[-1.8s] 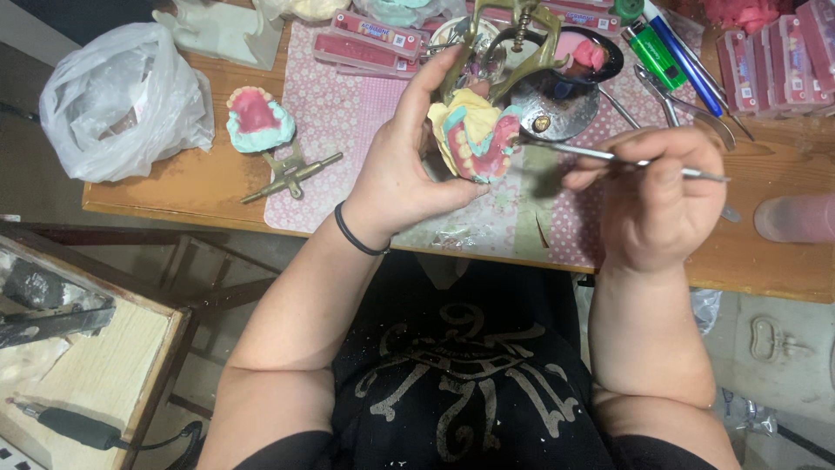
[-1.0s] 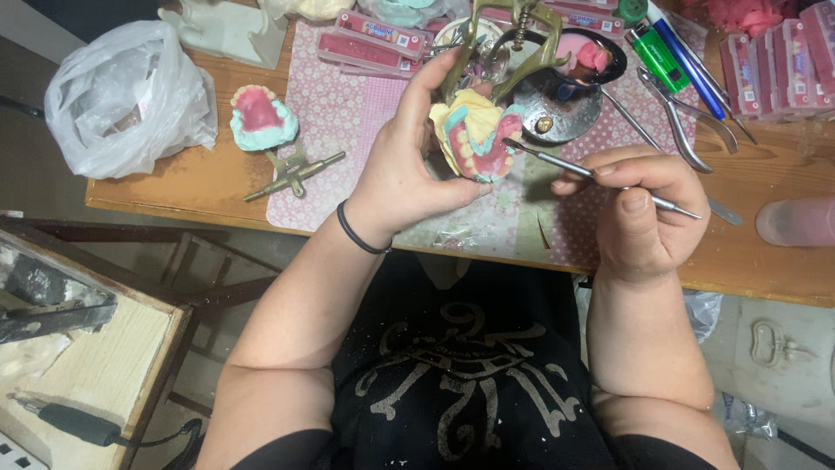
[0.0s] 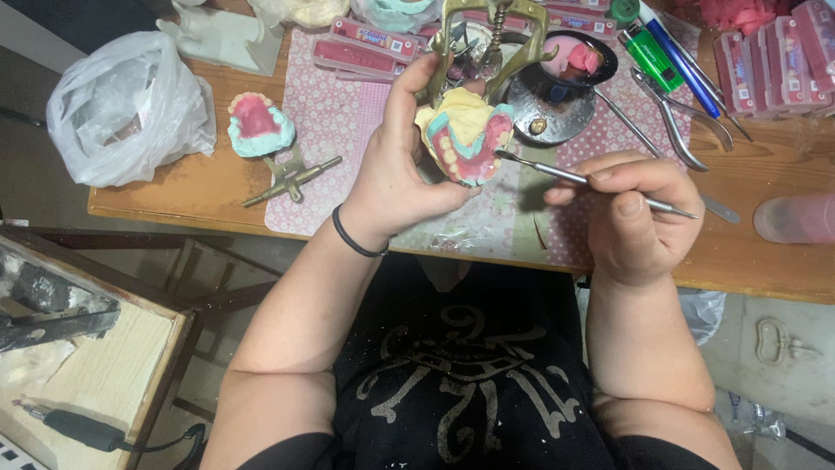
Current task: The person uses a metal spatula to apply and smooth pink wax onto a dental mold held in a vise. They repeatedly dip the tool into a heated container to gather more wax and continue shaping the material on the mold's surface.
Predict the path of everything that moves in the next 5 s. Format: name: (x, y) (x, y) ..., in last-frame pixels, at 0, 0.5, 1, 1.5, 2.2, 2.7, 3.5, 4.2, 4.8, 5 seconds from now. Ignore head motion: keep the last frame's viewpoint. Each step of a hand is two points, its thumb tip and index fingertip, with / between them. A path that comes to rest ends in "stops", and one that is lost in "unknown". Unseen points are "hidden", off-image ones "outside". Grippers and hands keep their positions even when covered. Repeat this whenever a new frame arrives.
dental mold with pink wax on brass articulator: (470, 117) (468, 117) (467, 117) (466, 116) (469, 117) (468, 116) (443, 96) (428, 102) (434, 109) (436, 108)
metal wax spatula: (596, 184) (585, 196) (592, 194) (583, 200) (571, 190) (572, 193) (642, 140) (628, 112) (629, 181) (646, 143)
left hand: (472, 180)/(436, 61) (482, 182)/(431, 62) (482, 179)/(433, 62) (482, 181)/(432, 62) (486, 178)/(434, 60) (488, 174)/(441, 53) (469, 165)/(397, 42) (458, 166)/(376, 49) (458, 168)/(387, 59) (457, 168)/(390, 58)
right hand: (620, 198)/(601, 183) (608, 209)/(577, 193) (618, 211)/(588, 191) (603, 217)/(572, 201) (587, 208)/(560, 185) (590, 211)/(563, 190) (668, 124)/(638, 132) (659, 76)/(640, 95) (650, 153)/(624, 171) (662, 126)/(634, 138)

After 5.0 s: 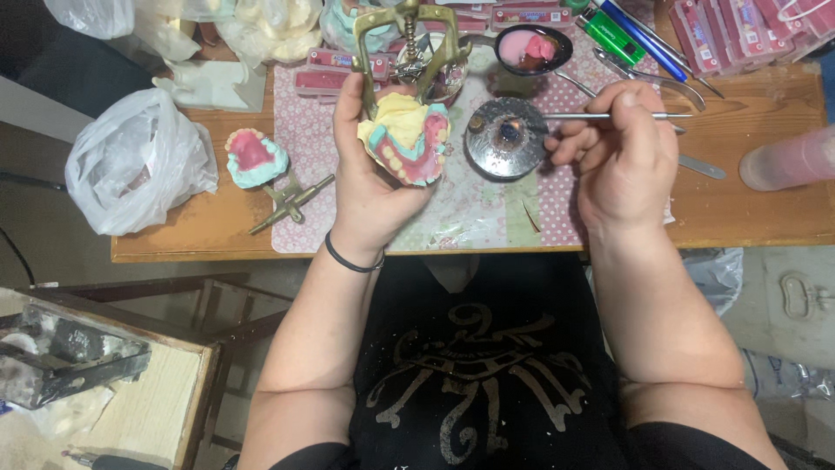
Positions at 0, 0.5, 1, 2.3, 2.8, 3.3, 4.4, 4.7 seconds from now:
dental mold with pink wax on brass articulator: (407, 116) (416, 123) (418, 122) (422, 127) (423, 130) (432, 136) stops
metal wax spatula: (607, 116) (593, 130) (594, 130) (594, 132) (591, 133) (540, 172) stops
left hand: (437, 167)/(357, 79) (446, 172)/(372, 79) (445, 172)/(376, 78) (439, 180)/(384, 81) (441, 181)/(388, 82) (449, 184)/(400, 86) stops
right hand: (617, 99)/(595, 114) (611, 114)/(590, 121) (611, 115)/(590, 122) (610, 115)/(588, 122) (609, 120)/(586, 126) (555, 179)/(529, 169) (558, 172)/(535, 164) (561, 175)/(537, 166)

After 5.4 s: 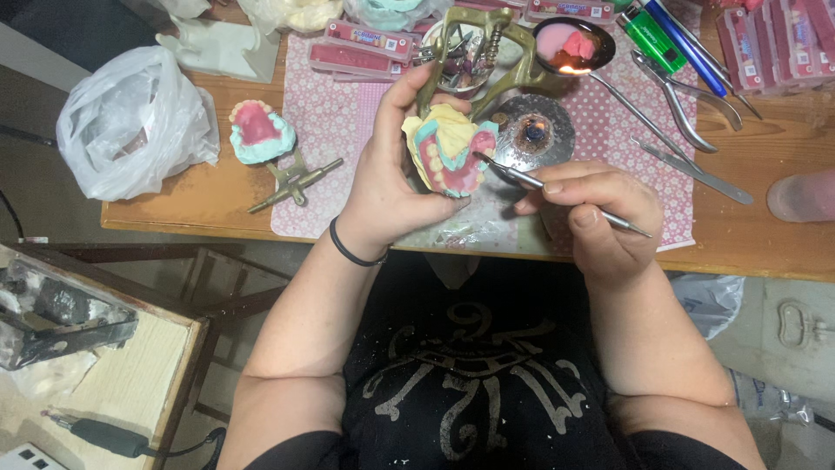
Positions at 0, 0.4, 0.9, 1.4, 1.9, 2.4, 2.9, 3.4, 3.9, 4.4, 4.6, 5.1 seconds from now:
metal wax spatula: (564, 195) (565, 196) (567, 186) (575, 179) (576, 183) (654, 127) (674, 95) (663, 100) (598, 161) (591, 165) stops
left hand: (468, 190)/(428, 73) (466, 190)/(427, 69) (471, 185)/(435, 68) (464, 186)/(434, 69) (464, 187)/(434, 69) (465, 185)/(428, 65) (451, 183)/(408, 56) (458, 189)/(425, 62) (463, 192)/(435, 67) stops
right hand: (578, 211)/(551, 196) (580, 213)/(553, 197) (581, 195)/(553, 176) (592, 185)/(567, 171) (591, 188)/(567, 174) (675, 120)/(638, 113) (702, 96)/(671, 67) (693, 90)/(663, 86) (623, 160)/(594, 149) (612, 167)/(589, 158) (614, 166)/(592, 157) (612, 173)/(588, 159)

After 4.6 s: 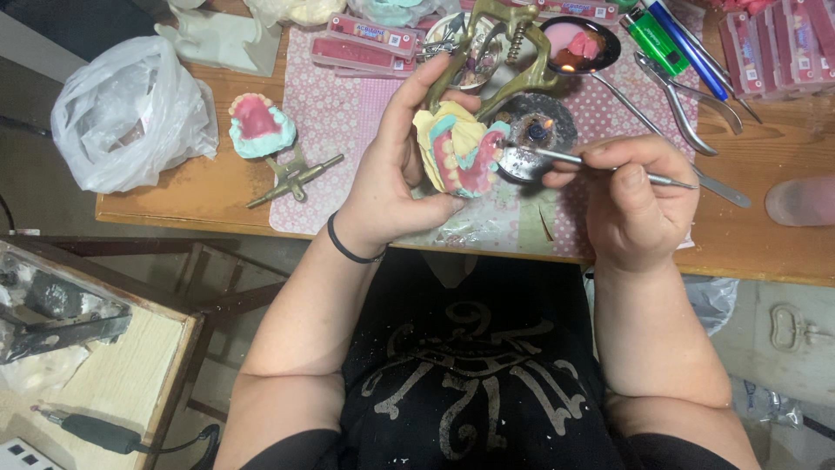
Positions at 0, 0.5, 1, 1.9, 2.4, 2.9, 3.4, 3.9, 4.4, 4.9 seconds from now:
dental mold with pink wax on brass articulator: (465, 129) (462, 131) (459, 132) (456, 128) (454, 122) (453, 124) (459, 130) (468, 145) (463, 147) (464, 151)
metal wax spatula: (596, 164) (595, 166) (600, 169) (603, 169) (635, 137) (634, 138) (624, 157) (594, 170) (584, 175) (582, 176)
left hand: (472, 193)/(441, 63) (468, 195)/(440, 63) (460, 202)/(435, 64) (455, 200)/(430, 67) (461, 191)/(423, 59) (461, 189)/(427, 61) (454, 207)/(436, 78) (441, 229)/(450, 102) (436, 231)/(447, 102) (433, 235)/(448, 104)
right hand: (620, 167)/(597, 158) (617, 174)/(593, 160) (625, 172)/(599, 159) (632, 168)/(600, 158) (668, 115)/(635, 128) (668, 115)/(633, 129) (676, 142)/(632, 149) (644, 160)/(607, 163) (632, 165)/(598, 166) (631, 165)/(595, 167)

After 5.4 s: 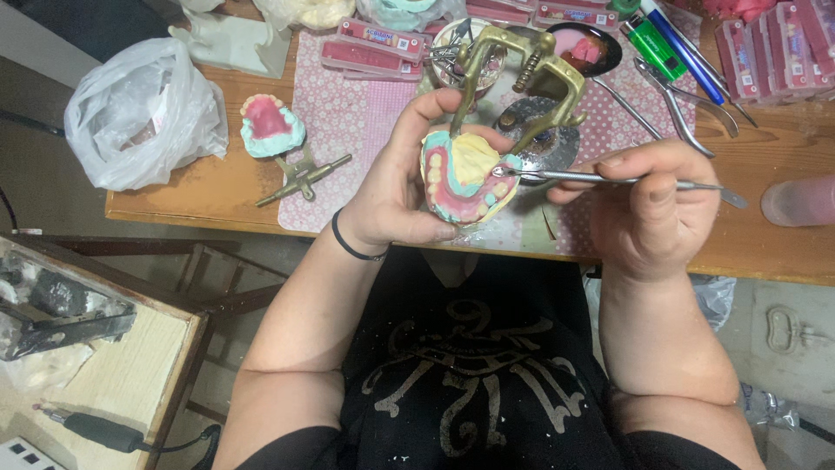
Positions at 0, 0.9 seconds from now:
left hand: (457, 233)/(459, 103) (475, 222)/(460, 96)
right hand: (648, 180)/(610, 171) (632, 192)/(603, 178)

